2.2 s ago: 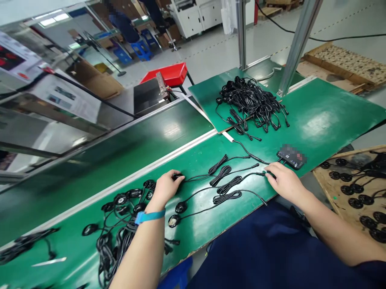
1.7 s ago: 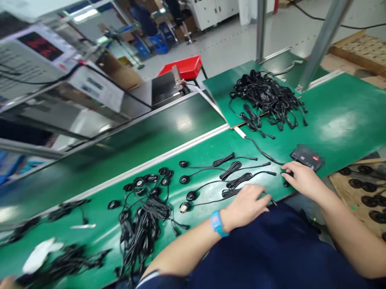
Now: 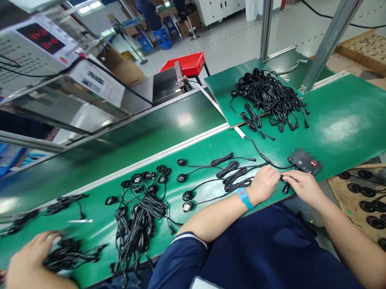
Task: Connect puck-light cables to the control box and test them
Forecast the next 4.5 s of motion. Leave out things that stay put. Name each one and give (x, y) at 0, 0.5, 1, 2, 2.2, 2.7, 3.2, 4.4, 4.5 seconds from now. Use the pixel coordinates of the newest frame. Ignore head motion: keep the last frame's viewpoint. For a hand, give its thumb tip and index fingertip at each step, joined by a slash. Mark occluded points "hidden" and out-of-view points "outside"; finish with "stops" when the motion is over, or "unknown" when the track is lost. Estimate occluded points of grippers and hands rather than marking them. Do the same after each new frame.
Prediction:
black puck light with bundled cable: (214, 198) (244, 182) (238, 183) stops
small whitish square test piece: (187, 207) (187, 207) (186, 208) (186, 207) (185, 207) (182, 208) (182, 194) (191, 195) (192, 195)
right hand: (284, 177)/(278, 177) (315, 177)/(317, 171) (306, 180)/(311, 172) (295, 179)/(302, 172) (297, 179)/(304, 172) (297, 180)/(306, 172) (299, 181)/(307, 173) (289, 176)/(283, 174) (288, 177)/(283, 175)

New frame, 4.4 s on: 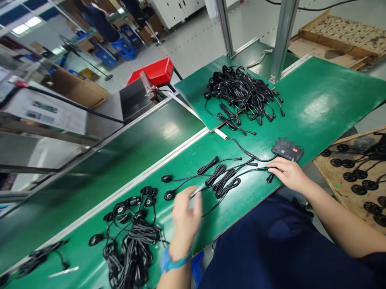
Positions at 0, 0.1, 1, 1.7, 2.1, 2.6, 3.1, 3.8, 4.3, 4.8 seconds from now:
black puck light with bundled cable: (228, 189) (228, 189) (216, 198) (222, 194) stops
black puck light with bundled cable: (224, 180) (224, 180) (224, 180) (230, 179) (229, 180) (229, 180) (237, 175) (229, 178) stops
left hand: (198, 195)/(197, 190) (233, 190)/(234, 182) (264, 166)/(264, 167) (266, 170)/(265, 171) (266, 170)/(264, 175) (267, 170)/(266, 174) (230, 186)/(225, 175) (187, 208)/(180, 205) (184, 208)/(177, 207) (180, 211)/(175, 210)
right hand: (272, 169)/(267, 168) (271, 170)/(266, 169) (277, 168)/(273, 167) (273, 168)/(268, 168) (273, 169)/(267, 169) (272, 172)/(267, 170) (295, 169)/(293, 163) (287, 170)/(292, 160) stops

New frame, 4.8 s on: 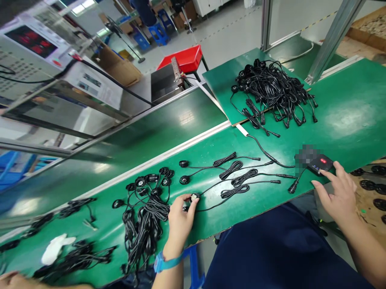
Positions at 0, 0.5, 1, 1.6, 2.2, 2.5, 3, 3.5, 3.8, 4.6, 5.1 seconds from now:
black puck light with bundled cable: (244, 177) (244, 178) (244, 178) (244, 178) (241, 180) (229, 194) (240, 181) stops
black puck light with bundled cable: (231, 169) (231, 169) (231, 169) (231, 169) (231, 169) (231, 169) (233, 171) (248, 174) (250, 173) (238, 174) (247, 172)
small whitish square test piece: (194, 197) (190, 194) (183, 180) (183, 176) (187, 176) (187, 176) (187, 176) (187, 176) (187, 176) (187, 176) (194, 174)
left hand: (197, 199)/(192, 197) (187, 197)/(189, 196) (180, 182)/(180, 181) (183, 178)/(182, 176) (284, 188)/(283, 180) (288, 183)/(281, 184) (286, 169)/(284, 167) (303, 178)/(300, 178) (306, 178)/(304, 179) (228, 170)/(224, 162) (205, 177)/(197, 176)
right hand: (313, 181)/(320, 172) (314, 182)/(320, 172) (316, 183)/(321, 173) (314, 183)/(322, 173) (292, 181)/(290, 176) (295, 180)/(294, 178) (303, 180)/(301, 177) (315, 179)/(311, 177) (315, 179)/(306, 177) (320, 186)/(322, 181) (335, 183)/(346, 173)

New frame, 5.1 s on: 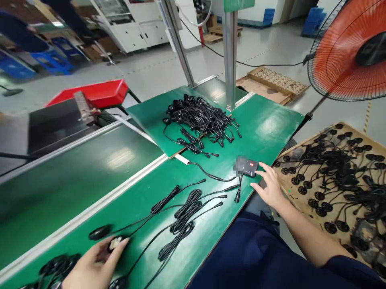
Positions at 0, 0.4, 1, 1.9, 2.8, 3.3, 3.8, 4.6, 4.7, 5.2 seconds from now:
black puck light with bundled cable: (188, 204) (184, 204) (180, 206) (180, 206) (183, 206) (183, 206) (183, 206) (184, 205) (183, 205) (181, 208)
small whitish square test piece: (115, 242) (114, 242) (107, 248) (102, 249) (85, 241) (85, 244) stops
left hand: (122, 242)/(112, 246) (110, 250)/(103, 246) (106, 252)/(99, 248) (88, 255)/(91, 257) (80, 239)/(75, 245) (76, 246)/(74, 249) (84, 245)/(83, 247) (222, 198)/(219, 201) (221, 200)/(217, 204) (207, 186)/(205, 187)
right hand: (252, 183)/(254, 173) (242, 188)/(245, 177) (240, 188)/(244, 178) (242, 186)/(245, 176) (244, 186)/(246, 175) (243, 185)/(245, 175) (236, 191)/(234, 185) (226, 193)/(225, 193) (227, 190)/(227, 191) (232, 186)/(230, 185)

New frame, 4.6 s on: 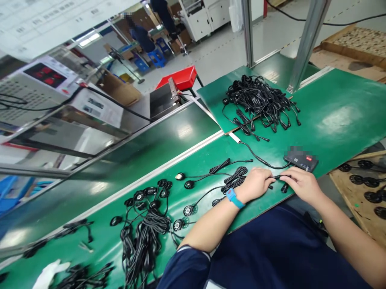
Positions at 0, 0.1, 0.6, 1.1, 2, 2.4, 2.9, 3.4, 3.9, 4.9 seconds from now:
black puck light with bundled cable: (220, 166) (220, 166) (222, 166) (243, 166) (230, 167) (237, 166) stops
small whitish square test piece: (179, 177) (179, 177) (179, 177) (179, 177) (179, 177) (198, 167) (199, 166) (198, 167) (197, 167) (190, 171)
left hand: (277, 180)/(272, 182) (276, 181)/(271, 184) (262, 165)/(260, 165) (293, 174)/(289, 173) (269, 172)/(264, 159) (211, 170)/(199, 164) (206, 168)/(200, 165) (204, 169)/(199, 165) (204, 169)/(198, 166) (206, 169)/(203, 166)
right hand: (283, 176)/(281, 176) (285, 175)/(283, 175) (291, 173)/(287, 172) (300, 174)/(294, 172) (299, 178)/(296, 172) (318, 177)/(322, 169) (311, 177)/(313, 169) (309, 177)/(311, 168) (310, 177)/(311, 167) (316, 174)/(318, 164)

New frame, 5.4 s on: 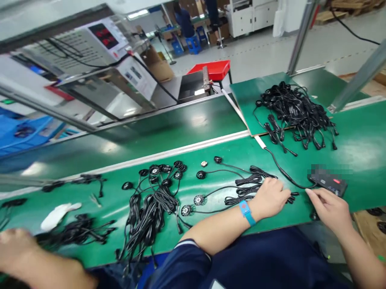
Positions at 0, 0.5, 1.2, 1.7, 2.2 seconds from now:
left hand: (289, 197)/(283, 197) (271, 223)/(275, 215) (204, 215)/(221, 204) unknown
right hand: (307, 193)/(308, 195) (284, 194)/(288, 188) (258, 242)/(258, 234) outside outside

